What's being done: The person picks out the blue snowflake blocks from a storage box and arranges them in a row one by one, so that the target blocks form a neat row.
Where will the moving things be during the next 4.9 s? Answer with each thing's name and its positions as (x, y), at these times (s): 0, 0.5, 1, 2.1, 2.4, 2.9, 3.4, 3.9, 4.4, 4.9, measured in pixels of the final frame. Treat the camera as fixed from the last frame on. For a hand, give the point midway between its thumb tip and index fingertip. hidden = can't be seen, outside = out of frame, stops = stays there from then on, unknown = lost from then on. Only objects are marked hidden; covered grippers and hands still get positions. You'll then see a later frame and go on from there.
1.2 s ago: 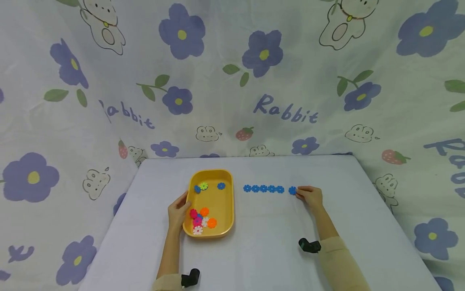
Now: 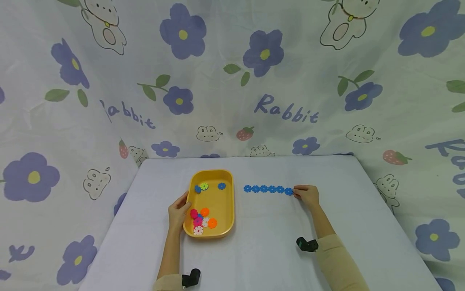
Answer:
blue snowflake block: (198, 189) (198, 189) (198, 189) (198, 189) (198, 189) (198, 189) (199, 187) (203, 191) (207, 195) (207, 190)
right hand: (293, 190) (293, 190) (273, 180) (209, 178) (203, 186) (198, 192) (193, 190) (191, 194) (201, 195) (203, 188)

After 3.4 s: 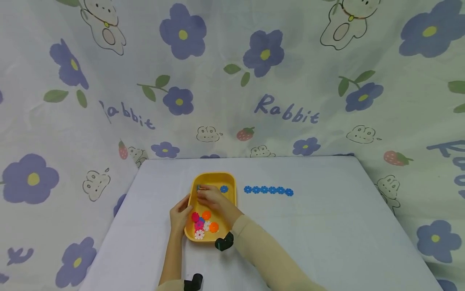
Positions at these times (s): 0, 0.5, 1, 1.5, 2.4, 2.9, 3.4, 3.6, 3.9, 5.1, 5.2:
blue snowflake block: (199, 188) (203, 192) (207, 196) (207, 191) (220, 183) (240, 181) (269, 182) (280, 182) (288, 181) (301, 191) (300, 191)
right hand: (193, 191) (191, 195) (201, 196) (203, 189) (218, 181) (240, 179) (269, 182) (280, 182) (290, 182) (304, 191) (304, 191)

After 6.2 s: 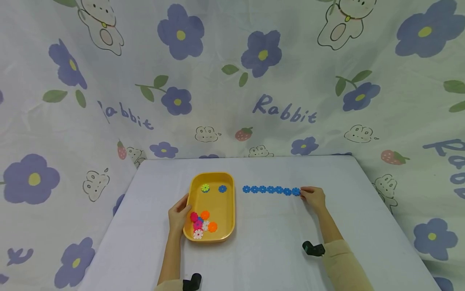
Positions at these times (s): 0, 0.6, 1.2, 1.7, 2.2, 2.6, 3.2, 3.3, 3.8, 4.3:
right hand: (299, 192) (300, 192) (300, 191) (300, 192) (273, 187) (248, 185) (226, 181) (223, 181) (216, 184) (217, 187)

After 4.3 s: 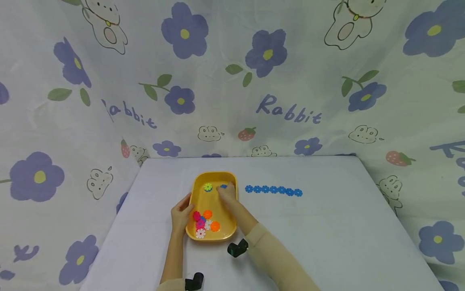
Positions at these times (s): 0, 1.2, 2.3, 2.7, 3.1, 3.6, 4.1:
blue snowflake block: hidden hidden (198, 189) (200, 196) (201, 199) (207, 194) (212, 188)
blue snowflake block: (224, 187) (205, 187) (211, 187) stops
right hand: (220, 187) (202, 192) (192, 193) (191, 199) (196, 199) (203, 193) (211, 186)

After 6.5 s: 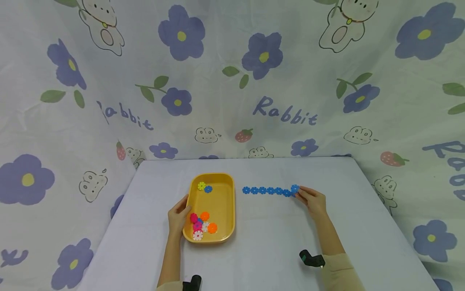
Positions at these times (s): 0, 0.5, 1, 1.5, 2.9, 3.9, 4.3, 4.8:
blue snowflake block: (295, 188) (303, 191) stops
right hand: (297, 191) (306, 193) stops

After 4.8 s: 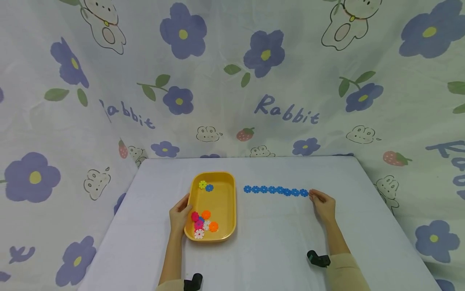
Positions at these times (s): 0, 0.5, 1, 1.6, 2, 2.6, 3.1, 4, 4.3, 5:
right hand: (310, 195) (300, 192) (292, 192) (292, 191) (296, 191) (302, 193) (299, 187) (218, 181) (209, 182) (206, 186)

